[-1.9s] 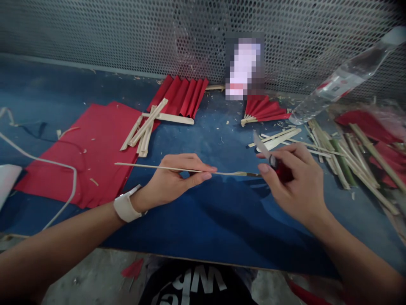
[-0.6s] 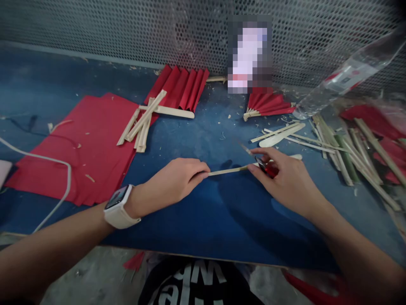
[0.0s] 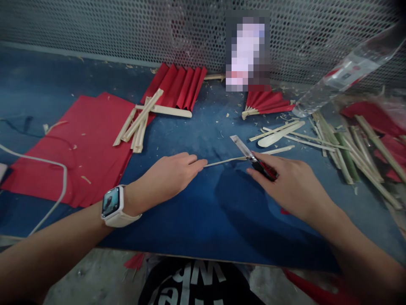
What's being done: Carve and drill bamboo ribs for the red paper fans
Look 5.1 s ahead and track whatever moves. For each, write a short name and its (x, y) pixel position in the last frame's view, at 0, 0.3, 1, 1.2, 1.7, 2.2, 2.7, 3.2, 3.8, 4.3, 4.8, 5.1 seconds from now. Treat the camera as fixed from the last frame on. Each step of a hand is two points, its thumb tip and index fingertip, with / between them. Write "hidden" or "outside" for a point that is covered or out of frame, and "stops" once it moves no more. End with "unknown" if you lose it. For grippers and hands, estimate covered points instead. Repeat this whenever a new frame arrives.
long thin bamboo strip: (217, 164) (215, 166) (221, 167) (220, 168) (220, 170) (220, 170) (223, 167) (224, 166) (222, 167) (223, 168) (224, 168) (227, 169)
red and black utility knife: (263, 168) (255, 174) (246, 183) (244, 184) (244, 190) (243, 192) (244, 194) (245, 195) (245, 191) (242, 195) (242, 198) (244, 199)
left hand: (199, 170)/(205, 163) (198, 172)/(204, 166) (206, 173)/(207, 174) (204, 175)/(205, 175) (210, 175)/(203, 179) (208, 175)/(206, 177) (214, 169)/(216, 164) (214, 168)/(216, 167) (210, 166)/(210, 168) (212, 170)/(212, 171) (214, 172)/(217, 169) (212, 173)/(221, 163)
right hand: (248, 168)/(250, 159) (244, 173)/(241, 158) (236, 179)/(232, 160) (234, 180)/(229, 161) (231, 178)/(224, 153) (230, 174)/(221, 152) (231, 174)/(223, 153) (231, 173)/(222, 153) (233, 175)/(230, 152) (231, 178)/(224, 152) stops

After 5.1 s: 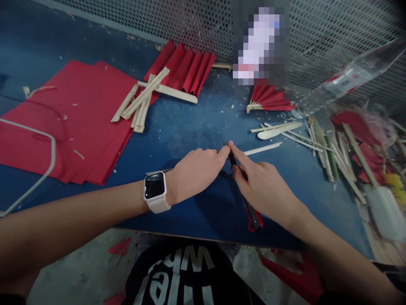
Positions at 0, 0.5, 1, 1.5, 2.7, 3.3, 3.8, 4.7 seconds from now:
long thin bamboo strip: (228, 158) (228, 157) (229, 158) (229, 158) (228, 159) (227, 159) (228, 159) (247, 137)
red and black utility knife: (243, 186) (245, 188) (244, 187) (244, 191) (241, 191) (242, 195) (241, 194) (249, 165)
left hand: (215, 160)/(223, 152) (214, 159)/(221, 150) (215, 160)/(227, 152) (214, 161)/(226, 147) (216, 160)/(222, 150) (216, 161)/(221, 154) (215, 161)/(224, 151) (230, 142)/(235, 156)
right hand: (235, 167)/(229, 142) (235, 168)/(230, 144) (235, 164)/(228, 141) (235, 165)/(228, 143) (235, 163)/(227, 142) (235, 167)/(229, 146) (234, 164)/(226, 144) (234, 166)/(236, 161)

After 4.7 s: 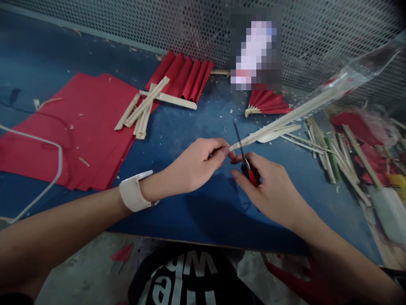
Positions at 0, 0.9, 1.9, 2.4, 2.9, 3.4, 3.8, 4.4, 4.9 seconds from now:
long thin bamboo strip: (244, 142) (251, 150) (256, 150) (255, 148) (245, 147) (243, 154) (239, 149) (237, 150) (235, 144)
red and black utility knife: (248, 169) (255, 170) (256, 173) (258, 174) (248, 173) (247, 178) (249, 179) (249, 181) (247, 176)
left hand: (229, 147)/(234, 161) (243, 165)/(239, 179) (243, 163)/(238, 175) (242, 160)/(229, 177) (230, 156)/(224, 171) (228, 160)/(225, 175) (226, 158)/(223, 172) (226, 155)/(224, 172) (225, 153)/(222, 169)
right hand: (233, 170)/(235, 165) (241, 172)/(231, 163) (238, 174)/(230, 170) (237, 173)/(230, 178) (232, 165)/(238, 182) (234, 162)/(229, 178) (233, 166)/(232, 182) (232, 164)/(232, 182) (232, 162)/(232, 180)

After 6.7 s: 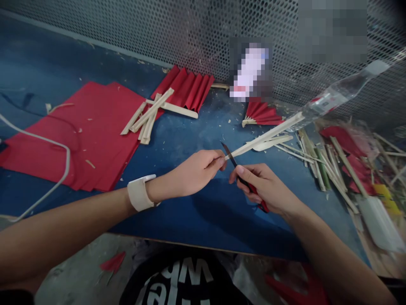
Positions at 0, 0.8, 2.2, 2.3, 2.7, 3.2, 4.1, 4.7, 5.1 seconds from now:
long thin bamboo strip: (235, 153) (229, 145) (236, 161) (237, 159) (236, 157) (236, 154) (236, 144) (242, 176) (242, 176)
red and black utility knife: (245, 180) (244, 181) (244, 185) (244, 184) (246, 186) (247, 185) (253, 175) (277, 171) (274, 173)
left hand: (224, 158)/(222, 172) (223, 156)/(220, 170) (225, 166)/(224, 181) (225, 164)/(223, 180) (226, 163)/(222, 177) (225, 162)/(221, 176) (224, 150)/(220, 167) (237, 178)/(234, 188) (241, 180)/(236, 192)
right hand: (232, 166)/(230, 184) (232, 167)/(229, 185) (232, 170)/(226, 188) (233, 169)/(227, 187) (233, 169)/(227, 186) (233, 169)/(229, 188) (235, 166)/(240, 181) (244, 167)/(242, 176) (245, 168)/(244, 187)

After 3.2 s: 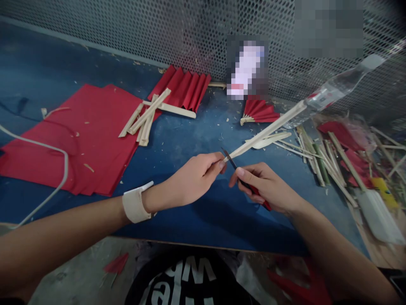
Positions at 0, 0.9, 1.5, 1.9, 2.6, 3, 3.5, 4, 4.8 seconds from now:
long thin bamboo strip: (235, 153) (235, 144) (242, 175) (242, 175) (242, 176) (242, 175) (243, 175) (243, 176) (243, 178)
red and black utility knife: (247, 184) (253, 173) (277, 169) (273, 171) (269, 173) (266, 174) (263, 176) (261, 178) (257, 180)
left hand: (225, 161)/(221, 176) (223, 150)/(220, 167) (237, 177)/(234, 187) (241, 179)/(237, 191) (241, 179)/(232, 192) (240, 179)/(233, 191) (241, 179)/(234, 192) (243, 180)/(235, 193) (242, 185)/(231, 195)
right hand: (233, 169)/(229, 187) (235, 165)/(240, 180) (244, 166)/(242, 175) (245, 167)/(245, 186) (244, 167)/(242, 180) (245, 166)/(244, 181) (244, 164)/(244, 182) (243, 166)/(245, 182) (242, 169)/(242, 183)

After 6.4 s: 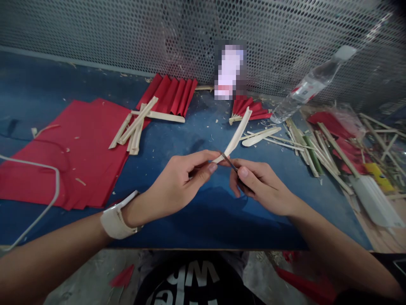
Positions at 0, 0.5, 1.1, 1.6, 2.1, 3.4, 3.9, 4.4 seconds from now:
long thin bamboo strip: (227, 152) (227, 152) (227, 156) (228, 156) (229, 157) (224, 155) (226, 157) (220, 147)
left hand: (217, 164)/(227, 165) (214, 165)/(226, 165) (213, 168)/(220, 173) (213, 168)/(219, 175) (214, 171)/(221, 178) (214, 167)/(218, 177) stops
right hand: (236, 166)/(217, 176) (234, 166)/(213, 171) (233, 166)/(225, 190) (233, 165)/(231, 192) (234, 166)/(238, 194) (230, 165)/(237, 191) stops

